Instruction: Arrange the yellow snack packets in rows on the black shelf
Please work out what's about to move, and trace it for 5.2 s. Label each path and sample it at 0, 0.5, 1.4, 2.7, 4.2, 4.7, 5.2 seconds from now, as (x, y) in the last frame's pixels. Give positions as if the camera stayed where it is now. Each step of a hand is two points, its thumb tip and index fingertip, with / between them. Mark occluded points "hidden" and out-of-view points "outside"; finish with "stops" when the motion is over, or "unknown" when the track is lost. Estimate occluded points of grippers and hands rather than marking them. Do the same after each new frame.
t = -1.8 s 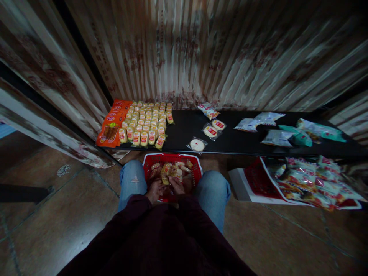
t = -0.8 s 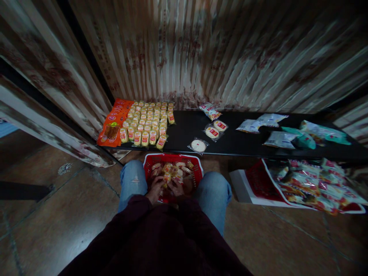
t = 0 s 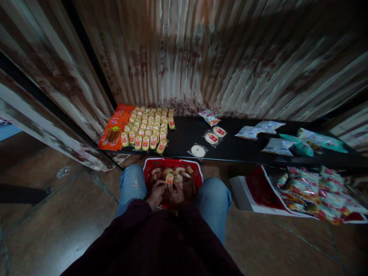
yellow snack packet with red label: (170, 180) (172, 175) (177, 160) (178, 145) (176, 132) (174, 130) (173, 128)
left hand: (169, 184)/(165, 185) (171, 179)/(168, 179) (173, 166)/(173, 164) (175, 154)/(175, 149) (177, 139)/(177, 136) (177, 137)/(177, 134) (177, 135)/(177, 132)
right hand: (168, 184)/(169, 181) (173, 179)/(174, 174) (178, 166)/(178, 161) (179, 150)/(180, 145) unknown

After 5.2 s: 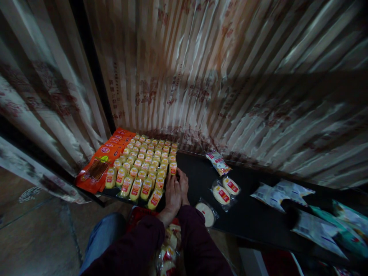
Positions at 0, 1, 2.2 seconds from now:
right hand: (175, 178)/(176, 170) (176, 169)/(175, 166) (178, 175)/(178, 173)

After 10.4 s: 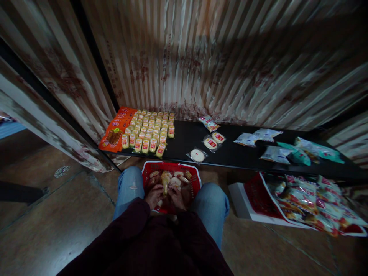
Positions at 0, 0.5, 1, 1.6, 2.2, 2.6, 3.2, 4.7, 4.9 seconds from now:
yellow snack packet with red label: (166, 184) (166, 185) (168, 185) (169, 181) (173, 167) (174, 158) (176, 149) (173, 137) (173, 136)
left hand: (165, 189)/(163, 187) (165, 189)/(163, 188) (163, 187)/(163, 184) (167, 183)/(166, 180) (168, 172)/(170, 167) (170, 165)/(172, 159) (172, 157)/(174, 151) (175, 144)/(175, 141) (175, 144)/(175, 141)
right hand: (168, 188)/(168, 188) (166, 189)/(165, 187) (169, 188)/(168, 185) (170, 184)/(169, 181) (173, 173)/(174, 167) (175, 163)/(175, 159) (177, 155)/(177, 151) (175, 142)/(175, 138) (175, 142)/(174, 138)

